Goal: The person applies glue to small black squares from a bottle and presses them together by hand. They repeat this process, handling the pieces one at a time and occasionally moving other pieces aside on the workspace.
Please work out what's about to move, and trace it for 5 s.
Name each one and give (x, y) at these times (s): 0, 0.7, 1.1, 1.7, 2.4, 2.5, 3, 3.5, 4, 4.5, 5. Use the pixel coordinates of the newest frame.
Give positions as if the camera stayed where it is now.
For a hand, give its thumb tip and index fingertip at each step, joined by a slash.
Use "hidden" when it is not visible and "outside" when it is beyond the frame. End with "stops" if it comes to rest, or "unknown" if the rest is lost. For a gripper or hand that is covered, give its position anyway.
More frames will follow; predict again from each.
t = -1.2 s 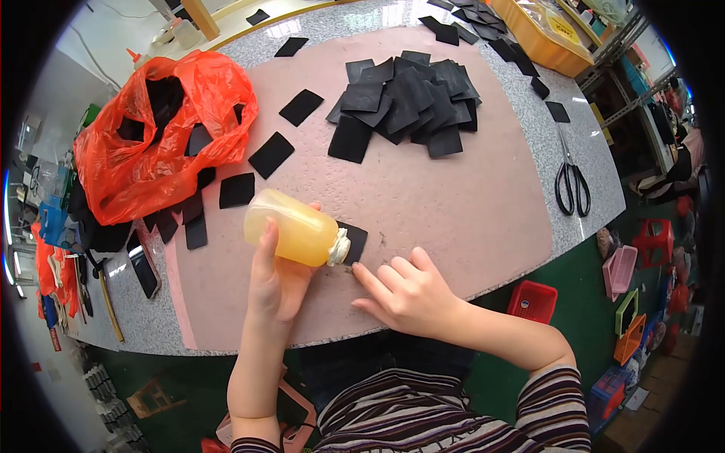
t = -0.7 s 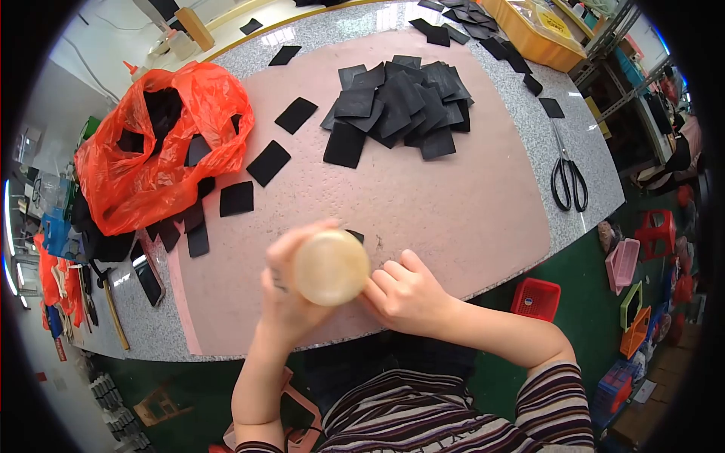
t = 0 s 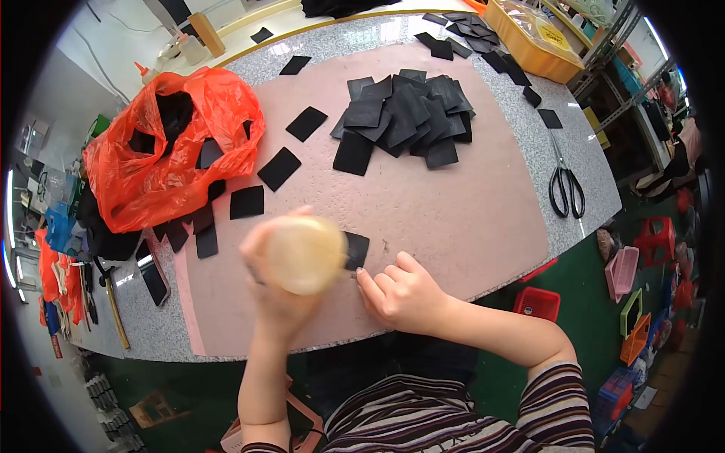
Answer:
yellow glue bottle: (305, 255) (213, 273) (229, 268) (297, 237) (247, 243) (235, 254) (238, 268) (271, 238) (267, 235) (223, 258) (202, 277)
small black square: (351, 250) (359, 102) (368, 92) (368, 92) (368, 92) (368, 92) (368, 92) (368, 92) (368, 92) (368, 92) hidden
small black square: (279, 169) (279, 169) (268, 166) (341, 244) (323, 246) (317, 235) (369, 118) stops
small black square: (306, 123) (306, 123) (306, 123) (306, 123) (306, 123) (306, 123) (287, 116) (319, 242) (318, 242) (316, 248) (369, 87)
left hand: (342, 259)/(298, 219) (232, 274)/(185, 253) (236, 274)/(198, 240) (322, 243)/(289, 209) (278, 243)/(221, 215) (261, 255)/(204, 230) (243, 275)/(204, 238) (248, 231)/(267, 213) (306, 244)/(266, 211) (244, 256)/(191, 235) (217, 279)/(171, 259)
right hand: (374, 291)/(367, 275) (367, 111)/(361, 96) (285, 179)/(277, 172) (355, 285)/(348, 263) (340, 230)/(339, 220) (339, 211)/(338, 204) (297, 129)/(293, 125) (340, 260)/(333, 243) (348, 284)/(340, 266) (331, 238)/(325, 225) (260, 208)/(251, 203)

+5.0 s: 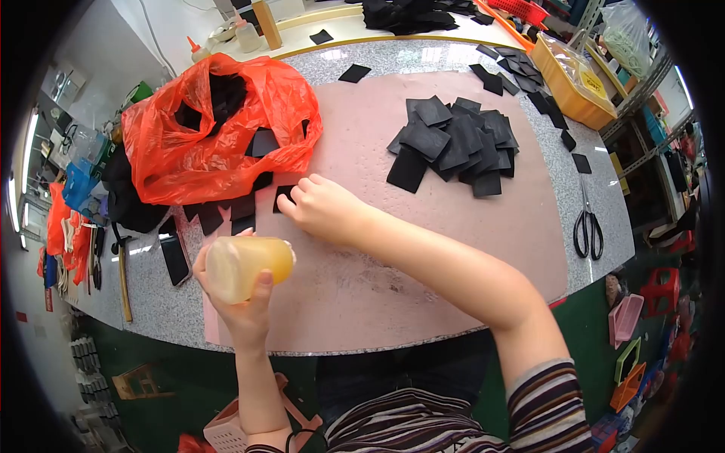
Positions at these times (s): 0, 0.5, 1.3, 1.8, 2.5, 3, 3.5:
yellow glue bottle: (248, 266) (317, 254) (348, 256) (266, 276) (268, 271) (257, 265) (293, 255)
small black square: (284, 199) (369, 262) (384, 264) (397, 192) hidden hidden (450, 124)
small black square: (355, 72) (355, 72) (355, 72) (355, 72) (355, 72) (365, 135) (380, 242)
left hand: (267, 270)/(214, 242) (284, 247)/(309, 230) (359, 266)/(327, 225) (281, 279)/(237, 248) (245, 274)/(262, 246) (236, 284)/(254, 244) (257, 254)/(289, 228)
right hand: (309, 207)/(301, 200) (384, 269)/(377, 248) (393, 308)/(385, 291) (417, 198)/(417, 182) (402, 127)/(401, 109) (344, 73)/(344, 72) (395, 247)/(401, 239)

